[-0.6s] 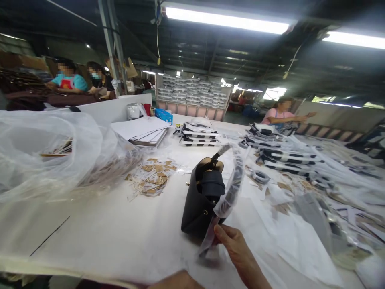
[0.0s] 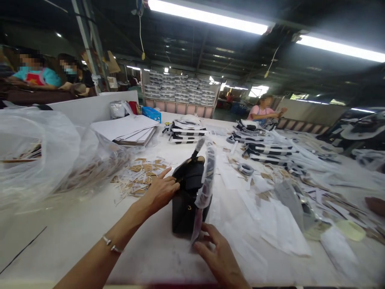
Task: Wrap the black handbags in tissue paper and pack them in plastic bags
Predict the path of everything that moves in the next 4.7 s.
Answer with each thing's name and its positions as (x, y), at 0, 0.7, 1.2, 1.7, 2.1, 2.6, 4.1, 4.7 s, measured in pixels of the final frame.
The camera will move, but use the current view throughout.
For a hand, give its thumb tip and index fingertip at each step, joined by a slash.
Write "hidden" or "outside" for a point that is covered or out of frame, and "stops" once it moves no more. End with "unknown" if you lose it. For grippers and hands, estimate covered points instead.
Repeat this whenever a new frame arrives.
black handbag: (190, 197) (174, 208) (180, 197) (177, 185) (182, 196) (181, 201) (180, 202) (184, 199)
left hand: (179, 189)/(177, 192) (187, 224)/(183, 200) (177, 180)/(181, 167) unknown
right hand: (199, 243)/(197, 225) (206, 233)/(217, 208) (206, 234)/(213, 208) (191, 206)/(190, 185) (200, 208)/(195, 209) (203, 215)/(190, 203) (186, 197)/(181, 193) (194, 213)/(183, 205)

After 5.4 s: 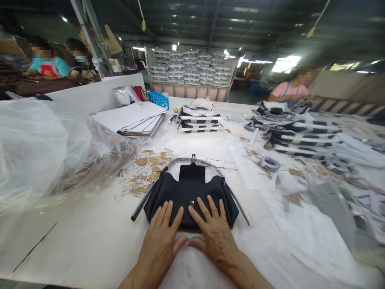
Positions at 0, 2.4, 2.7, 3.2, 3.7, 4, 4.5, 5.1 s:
black handbag: (191, 201) (182, 203) (191, 209) (189, 206) (186, 203) (188, 201) (188, 203) (187, 199)
white tissue paper sheet: hidden (199, 205) (184, 192) (187, 187) (190, 195) (188, 195) (188, 200) (189, 198)
left hand: (184, 228)/(181, 207) (201, 236)/(200, 210) (203, 241)/(202, 208) (203, 240)/(201, 210) (202, 236)/(201, 211) (200, 238)/(200, 215) (168, 230)/(175, 222) (164, 233)/(169, 226)
right hand: (191, 237)/(188, 207) (235, 206)/(224, 209) (230, 200)/(215, 192) (200, 207)/(189, 204) (197, 225)/(198, 223) (190, 207)/(192, 202) (189, 216)/(186, 200) (190, 210)/(185, 200)

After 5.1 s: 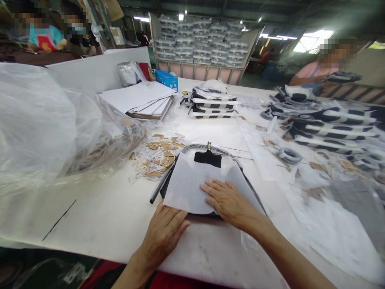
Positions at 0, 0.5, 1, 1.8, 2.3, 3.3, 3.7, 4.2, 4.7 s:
left hand: (185, 220)/(190, 213) (204, 201)/(204, 186) (201, 201)/(206, 186) (202, 202)/(209, 192) (203, 201)/(211, 194) (196, 191)/(198, 187) (198, 193)/(210, 184) (189, 205)/(188, 190) (208, 184)/(210, 174)
right hand: (208, 198)/(201, 187) (215, 198)/(209, 183) (220, 197)/(210, 188) (214, 198)/(210, 194) (218, 193)/(213, 192) (211, 193)/(208, 189) (206, 194)/(204, 195) (205, 193)/(202, 193) (210, 193)/(205, 190)

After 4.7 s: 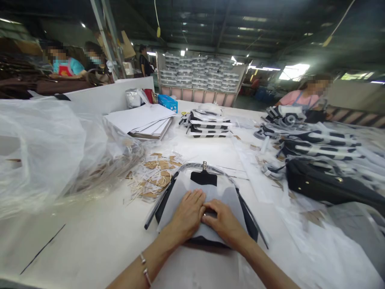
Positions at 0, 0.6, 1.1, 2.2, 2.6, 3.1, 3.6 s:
black handbag: (205, 214) (203, 216) (209, 216) (201, 210) (202, 205) (204, 217) (204, 223)
white tissue paper sheet: (203, 209) (200, 215) (208, 216) (201, 211) (201, 207) (203, 220) (203, 228)
left hand: (204, 207)/(206, 196) (201, 205)/(200, 192) (203, 198)/(203, 199) (198, 188)/(196, 189) (195, 189)/(196, 184) (184, 191)/(189, 186) (182, 192)/(189, 187)
right hand: (206, 218)/(201, 214) (205, 188)/(203, 190) (206, 190)/(206, 193) (208, 181)/(211, 176) (207, 182)/(212, 170) (203, 194)/(202, 192) (210, 211)/(203, 207)

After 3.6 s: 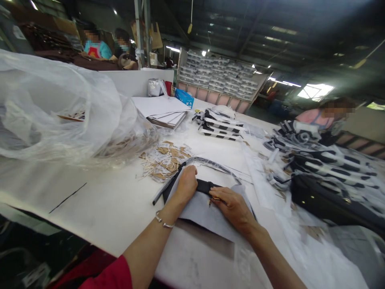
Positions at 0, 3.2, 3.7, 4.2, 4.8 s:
black handbag: (207, 209) (202, 201) (210, 204) (209, 202) (210, 205)
white tissue paper sheet: (206, 212) (206, 201) (206, 201) (206, 201) (211, 200)
right hand: (215, 198)/(209, 194) (208, 206)/(207, 208) (215, 200)/(211, 199) (248, 230)/(239, 219) (223, 234)/(217, 200)

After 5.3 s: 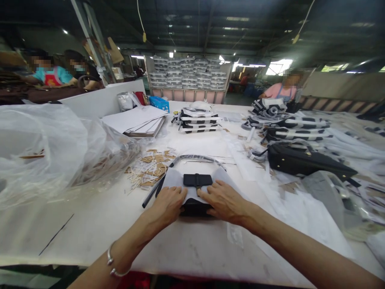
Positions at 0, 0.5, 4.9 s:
black handbag: (196, 191) (194, 191) (201, 180)
left hand: (182, 207)/(188, 192) (188, 213)/(201, 203) unknown
right hand: (208, 211)/(199, 194) (209, 202)/(200, 194) unknown

